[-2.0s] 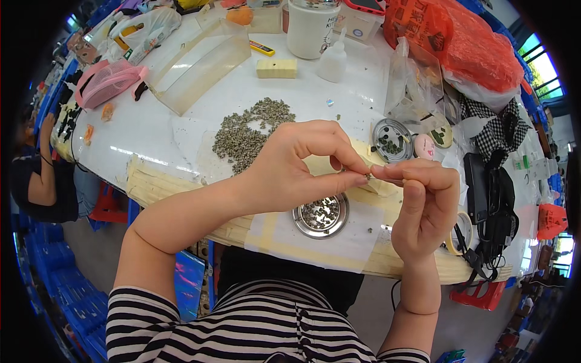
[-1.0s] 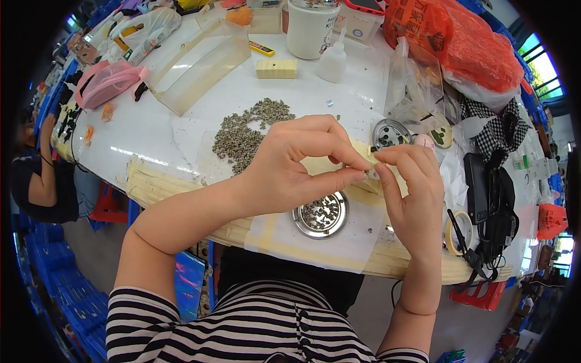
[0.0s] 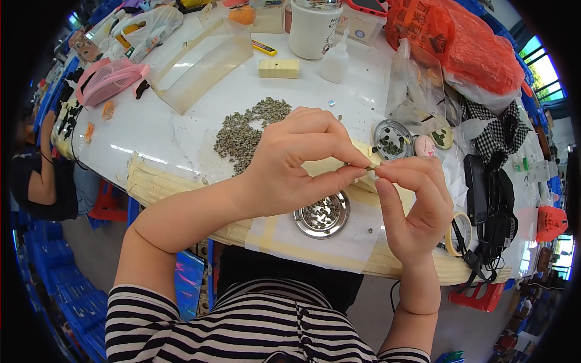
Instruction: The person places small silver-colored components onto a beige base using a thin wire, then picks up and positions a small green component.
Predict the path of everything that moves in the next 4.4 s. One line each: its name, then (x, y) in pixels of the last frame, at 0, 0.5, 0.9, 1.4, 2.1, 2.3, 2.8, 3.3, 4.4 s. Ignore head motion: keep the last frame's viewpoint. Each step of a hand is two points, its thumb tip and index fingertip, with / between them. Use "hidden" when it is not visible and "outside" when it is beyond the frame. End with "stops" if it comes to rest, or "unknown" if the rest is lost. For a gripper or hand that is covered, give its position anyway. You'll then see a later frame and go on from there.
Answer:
tiny silver and green component: (370, 169) (372, 178) (369, 171) (370, 173) (372, 181) (371, 176) (369, 173) (370, 176) (370, 178)
left hand: (349, 171)/(365, 161) (349, 178)/(366, 171) (349, 175)/(364, 166) (349, 176)/(365, 167) (351, 183)/(367, 174) stops
right hand: (376, 179)/(382, 171) (367, 184)/(371, 175) (373, 179)/(377, 171) (372, 183)/(380, 184) (371, 180)/(366, 177) (372, 181)/(373, 177) (370, 177)/(373, 173) (371, 179)/(368, 174) (370, 180)/(369, 179)

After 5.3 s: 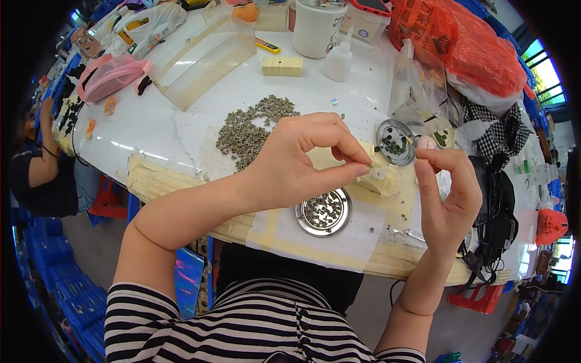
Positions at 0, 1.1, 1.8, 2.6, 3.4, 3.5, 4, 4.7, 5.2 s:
tiny silver and green component: (370, 167) (373, 175) (373, 174) (377, 188) (373, 186) (375, 183) (374, 180) (374, 175) (375, 170)
thin wire tool with beige grip: (399, 162) (399, 176) (394, 180) hidden hidden hidden hidden hidden hidden
left hand: (357, 172)/(363, 164) (358, 180)/(368, 173) (357, 180)/(366, 173) (358, 190)/(373, 181) (354, 186)/(368, 178) (355, 185)/(370, 177) (353, 181)/(370, 177) (351, 176)/(363, 171) (351, 172)/(366, 164)
right hand: (411, 164)/(417, 158) (412, 176)/(408, 170) (406, 178)/(406, 171) (383, 175)/(389, 169) (369, 186)/(380, 184) (368, 185)/(379, 183) (368, 183)/(376, 181) (371, 182)/(381, 178) (374, 181)/(377, 165)

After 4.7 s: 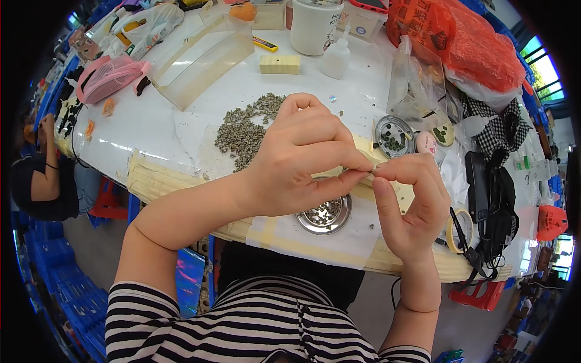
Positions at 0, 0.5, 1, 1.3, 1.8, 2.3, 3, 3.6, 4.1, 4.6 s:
thin wire tool with beige grip: hidden hidden hidden hidden (386, 165) (388, 171) (398, 175) stops
right hand: (371, 178)/(380, 174) (373, 177)/(376, 161) (378, 178)/(382, 169) (378, 173)/(380, 164) (392, 170)/(400, 166) (395, 175)/(403, 168) (410, 172)/(420, 175) (407, 171)/(418, 174) (406, 170)/(417, 174) (412, 168)/(423, 172)

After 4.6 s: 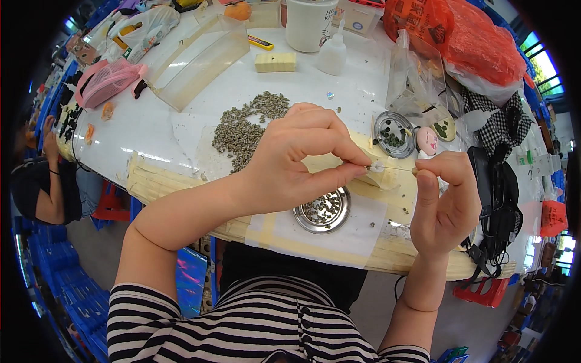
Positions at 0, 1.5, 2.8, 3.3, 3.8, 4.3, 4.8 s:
right hand: (412, 165)/(423, 168) (374, 176)/(380, 164) (369, 179)/(376, 173) (364, 178)/(372, 169) (370, 176)/(379, 169) (368, 181)/(377, 175) (366, 177)/(375, 172)

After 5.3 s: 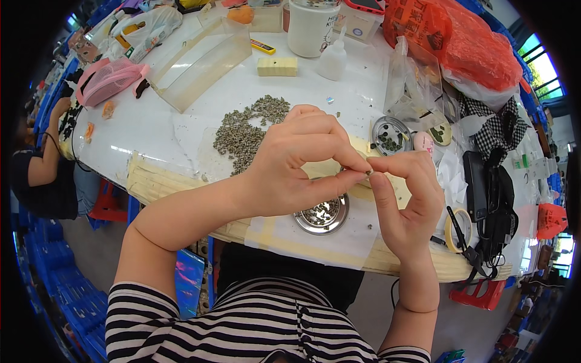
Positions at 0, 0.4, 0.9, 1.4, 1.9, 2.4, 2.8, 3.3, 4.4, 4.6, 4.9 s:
tiny silver and green component: (369, 172) (366, 173) (367, 166) (369, 168) (370, 178) (369, 174) (362, 157) (365, 173) (360, 174) (362, 176) (364, 177)
thin wire tool with beige grip: hidden hidden hidden hidden hidden (410, 157) (410, 147) (378, 162) (405, 173) (391, 176) (390, 183)
left hand: (349, 175)/(360, 169) (347, 175)/(358, 169) (349, 169)/(359, 162) (349, 170)/(362, 163) (348, 176)/(362, 171) (355, 176)/(360, 172) (346, 159)/(349, 155) (354, 178)/(356, 170) (346, 179)/(352, 170) stops
right hand: (364, 175)/(373, 171) (364, 180)/(375, 175) (369, 174)/(374, 163) (371, 176)/(372, 170) (370, 179)/(374, 173) (438, 144)/(434, 142) (431, 139)/(428, 139) (378, 165)/(387, 154) (421, 174)/(424, 168) (410, 178)/(408, 172) (403, 186)/(406, 177)

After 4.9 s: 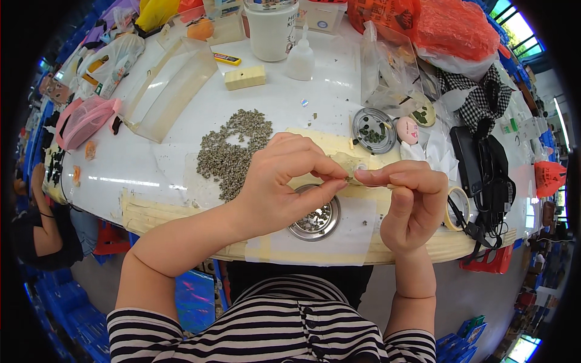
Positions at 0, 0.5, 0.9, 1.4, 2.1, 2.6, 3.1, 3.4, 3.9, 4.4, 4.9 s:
thin wire tool with beige grip: (376, 184) (375, 181) (373, 182) (371, 181) (365, 162) (365, 162) (365, 162) (365, 162) hidden hidden hidden
right hand: (390, 185)/(392, 175) (396, 184)/(392, 171) (389, 183)/(388, 172) (385, 183)/(386, 174) (376, 160)/(381, 152) (346, 186)/(355, 176) (347, 188)/(348, 177) (355, 187)/(357, 176) (348, 186)/(347, 173) (348, 184)/(345, 164) (347, 184)/(345, 165)

